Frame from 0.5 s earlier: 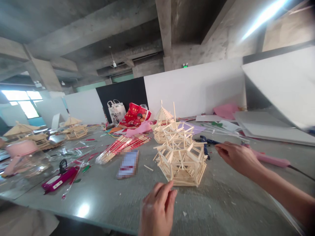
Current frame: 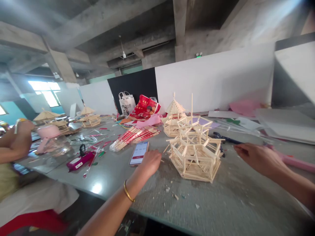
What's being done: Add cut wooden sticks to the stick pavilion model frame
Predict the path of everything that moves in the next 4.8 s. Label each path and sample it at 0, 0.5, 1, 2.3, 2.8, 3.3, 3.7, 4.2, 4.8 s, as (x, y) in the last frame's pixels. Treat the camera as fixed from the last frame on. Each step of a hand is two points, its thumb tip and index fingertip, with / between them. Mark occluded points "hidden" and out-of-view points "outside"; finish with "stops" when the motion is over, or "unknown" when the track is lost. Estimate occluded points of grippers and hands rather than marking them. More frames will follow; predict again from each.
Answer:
short wooden stick: (161, 161) (165, 161) (190, 155) (193, 157) (211, 181) (194, 168) (185, 161) (185, 159) (193, 156)
left hand: (156, 157)/(160, 161) (160, 166)/(162, 169) (189, 161)/(187, 162) (190, 160)/(187, 163) (211, 188)/(210, 195) unknown
right hand: (238, 149)/(237, 152) (237, 150)/(237, 155) (237, 150)/(235, 153) (239, 146)/(236, 146) (207, 178)/(211, 190) (202, 163)/(204, 165) (206, 143)/(202, 142) (208, 146)/(196, 143) (210, 149)/(202, 150)

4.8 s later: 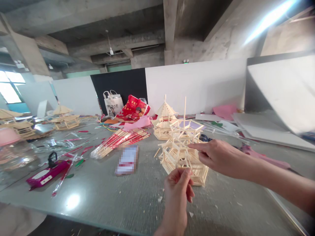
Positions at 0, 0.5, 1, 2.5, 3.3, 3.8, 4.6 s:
short wooden stick: (188, 162) (188, 160) (188, 160) (191, 170) (196, 176) (194, 171) (187, 163)
left hand: (190, 168)/(192, 177) (190, 166)/(191, 177) (190, 166)/(190, 176) (194, 179)/(196, 189) (199, 185)/(199, 191) (200, 182)/(201, 192) (190, 170)/(191, 177)
right hand: (203, 153)/(194, 154) (201, 153)/(188, 150) (202, 153)/(193, 155) unknown

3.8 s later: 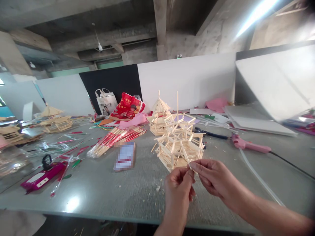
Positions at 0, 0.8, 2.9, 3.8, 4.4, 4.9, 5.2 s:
short wooden stick: (188, 161) (182, 154) (148, 154) stops
short wooden stick: (154, 147) (154, 147) (151, 159) (189, 160) (187, 156) stops
left hand: (192, 169)/(194, 178) (184, 159)/(185, 166) (150, 163)/(150, 172) (185, 171)/(186, 180) (181, 174)/(183, 182) stops
right hand: (190, 161)/(194, 173) (200, 177)/(195, 179) (211, 200)/(205, 192) (192, 163)/(192, 173) (189, 159)/(191, 169) (189, 160)/(193, 170) (189, 160)/(191, 169)

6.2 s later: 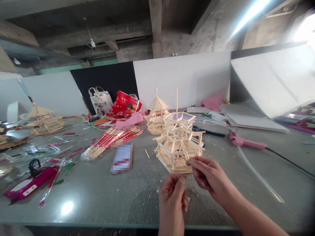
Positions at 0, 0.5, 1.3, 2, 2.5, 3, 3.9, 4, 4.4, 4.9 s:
short wooden stick: (186, 155) (185, 155) (186, 155) (195, 163) (213, 202) (210, 206) (181, 205) (179, 202) (176, 187) (188, 190)
dark blue long-handled cutter: (202, 130) (202, 130) (202, 130) (202, 130) (202, 130) (202, 130) (202, 130) (202, 130) (204, 127) (274, 127)
left hand: (183, 176)/(185, 183) (183, 176)/(185, 184) (184, 176)/(185, 185) (185, 182)/(186, 185) (214, 203)/(216, 202) (207, 206)/(211, 210) (184, 202)/(186, 208) (181, 198)/(184, 205) (179, 185)/(179, 192) (187, 189)/(188, 196)
right hand: (189, 160)/(192, 168) (188, 160)/(194, 171) (189, 159)/(193, 169) (199, 169)/(199, 180) (219, 209)/(224, 221) (220, 212)/(223, 222) (208, 128)/(210, 129) unknown

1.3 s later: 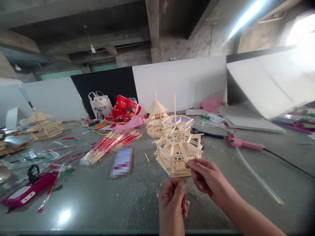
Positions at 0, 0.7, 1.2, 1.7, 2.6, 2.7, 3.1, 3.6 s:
short wooden stick: (185, 157) (194, 166) (212, 204) (209, 209) (181, 208) (178, 205) (175, 191) (187, 193)
dark blue long-handled cutter: (201, 133) (201, 133) (201, 133) (201, 133) (201, 133) (201, 133) (203, 130) (268, 128)
left hand: (183, 179)/(185, 188) (184, 185)/(186, 188) (212, 205)/(215, 204) (206, 209)/(211, 213) (184, 205)/(186, 211) (181, 202)/(183, 208) (178, 188)/(178, 195) (186, 192)/(187, 199)
right hand: (188, 162)/(192, 171) (197, 171)/(198, 182) (218, 212)/(224, 223) (219, 214)/(223, 225) (206, 130)/(208, 131) unknown

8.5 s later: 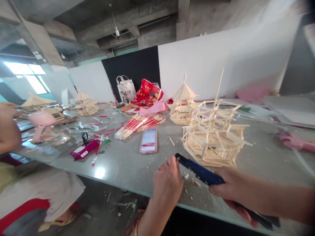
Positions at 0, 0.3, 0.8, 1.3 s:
dark blue long-handled cutter: (205, 175) (200, 172) (196, 172) (301, 149)
left hand: (174, 164)/(177, 165) (171, 162)/(173, 163) (167, 162)/(168, 162) (189, 160)/(188, 167)
right hand: (215, 195)/(221, 199) (198, 184)/(211, 190) (198, 183)/(216, 194) (295, 150)/(297, 162)

